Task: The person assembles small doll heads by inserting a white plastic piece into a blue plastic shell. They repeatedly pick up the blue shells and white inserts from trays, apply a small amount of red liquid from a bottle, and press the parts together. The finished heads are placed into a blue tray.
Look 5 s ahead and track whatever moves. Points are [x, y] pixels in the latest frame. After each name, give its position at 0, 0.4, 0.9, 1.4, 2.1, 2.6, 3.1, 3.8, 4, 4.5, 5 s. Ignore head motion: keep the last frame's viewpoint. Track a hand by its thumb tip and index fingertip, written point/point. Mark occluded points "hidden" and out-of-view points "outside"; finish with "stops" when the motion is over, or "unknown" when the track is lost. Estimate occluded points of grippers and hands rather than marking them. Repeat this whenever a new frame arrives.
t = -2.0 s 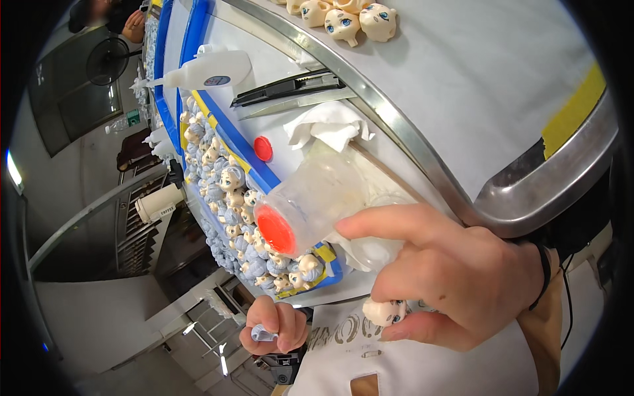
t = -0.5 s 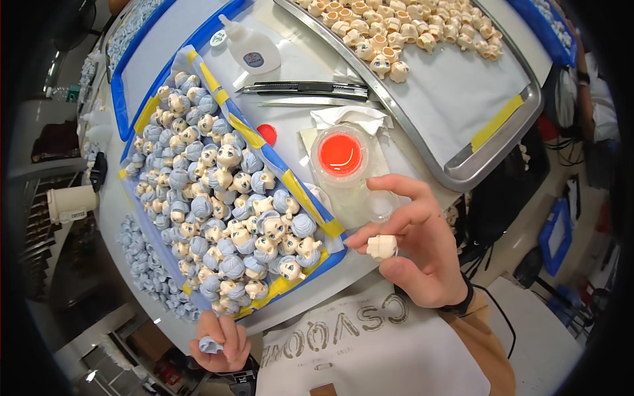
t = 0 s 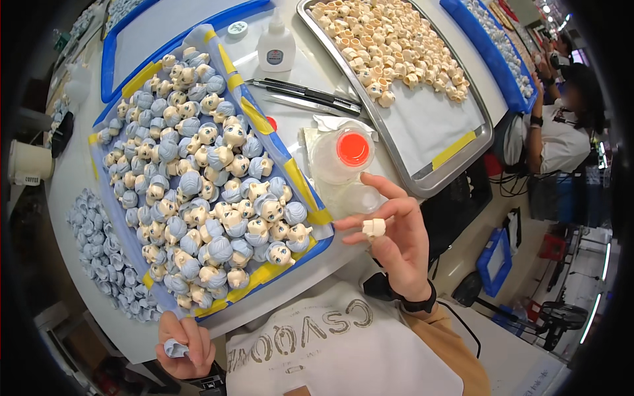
light blue plastic hair shell: [175, 348] [216, 357] [224, 353] [237, 332] [244, 336] hidden hidden [200, 355] [194, 354] [213, 355] [214, 349]
cream doll face piece: [373, 228] [396, 151] [372, 147] [281, 341] hidden hidden [222, 341] hidden hidden hidden hidden
cream doll face piece: hidden hidden hidden hidden hidden hidden hidden hidden hidden [454, 72] [439, 84]
left hand: [151, 345]/[179, 337] [196, 362]/[224, 339] [204, 359]/[233, 332] [221, 344]/[235, 305] [230, 318]/[258, 320] [211, 309]/[230, 329] [200, 313]/[213, 299] [197, 360]/[202, 329] [207, 370]/[199, 334] [201, 366]/[211, 335] [232, 383]/[247, 352]
right hand: [379, 239]/[378, 208] [406, 160]/[407, 140] [378, 153]/[384, 139] [292, 340]/[272, 340] [271, 353]/[244, 344] [240, 345]/[203, 338] [228, 347]/[216, 327] [456, 113]/[459, 88] [443, 105]/[444, 90] [449, 92]/[456, 84] outside

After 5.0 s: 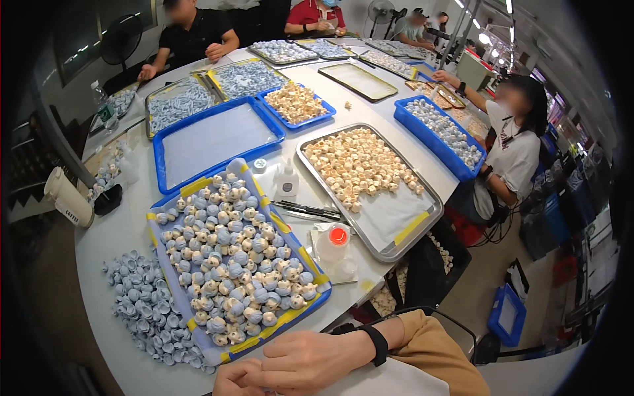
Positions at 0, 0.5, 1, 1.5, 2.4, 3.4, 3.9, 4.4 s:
light blue plastic hair shell: [246, 365] [247, 362] [248, 358] [255, 353] [252, 355] hidden hidden hidden
cream doll face piece: [390, 186] [370, 205] [339, 232] [349, 243] [257, 355] hidden hidden hidden
left hand: [259, 391]/[270, 378] [262, 378]/[276, 366] [247, 369]/[246, 348] [254, 364]/[249, 338] [254, 366]/[243, 345] [207, 377]/[197, 340] [214, 394]/[212, 363] outside/[227, 372]
right hand: outside/[264, 387] [280, 383]/[262, 376] [349, 233]/[341, 227] [354, 253]/[351, 241] [269, 362]/[254, 344] [271, 302]/[262, 273] [339, 326]/[327, 314] [322, 293]/[303, 298]

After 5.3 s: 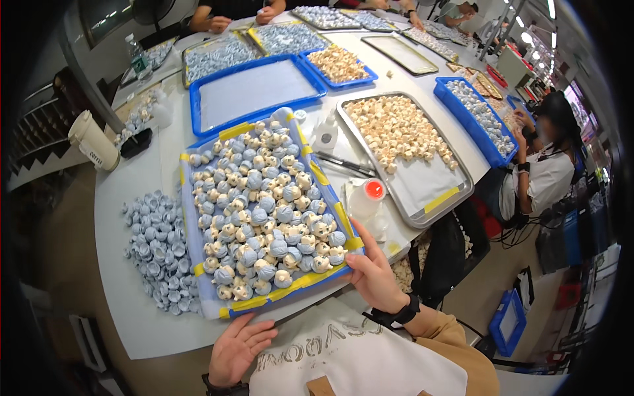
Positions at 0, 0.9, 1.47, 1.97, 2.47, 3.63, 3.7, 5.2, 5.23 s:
blue yellow-taped tray for doll heads: [266, 213] [307, 212] [486, 126] [496, 109] [492, 89] [490, 78] [490, 77] [503, 76] [505, 76]
left hand: [236, 342]/[250, 312] [172, 336]/[189, 334] [188, 357]/[213, 278] [159, 326]/[184, 272] [152, 321]/[185, 279] [163, 319]/[188, 286] [165, 318]/[188, 285] [177, 253]/[199, 239] [177, 254]/[198, 239]
right hand: [349, 256]/[350, 221] [397, 284]/[381, 233] [523, 197]/[513, 166] [510, 130]/[499, 123] [520, 105]/[504, 97] [513, 82]/[519, 85] [512, 82]/[527, 85] [536, 77]/[542, 87] [537, 78]/[543, 88]

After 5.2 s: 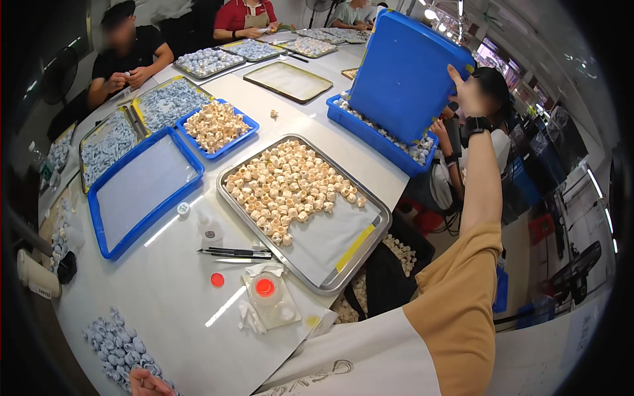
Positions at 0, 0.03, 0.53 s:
blue yellow-taped tray for doll heads: [406, 77] [408, 76] [422, 70]
right hand: [448, 64]/[457, 71] [450, 64]/[458, 71] [468, 64]/[471, 69]

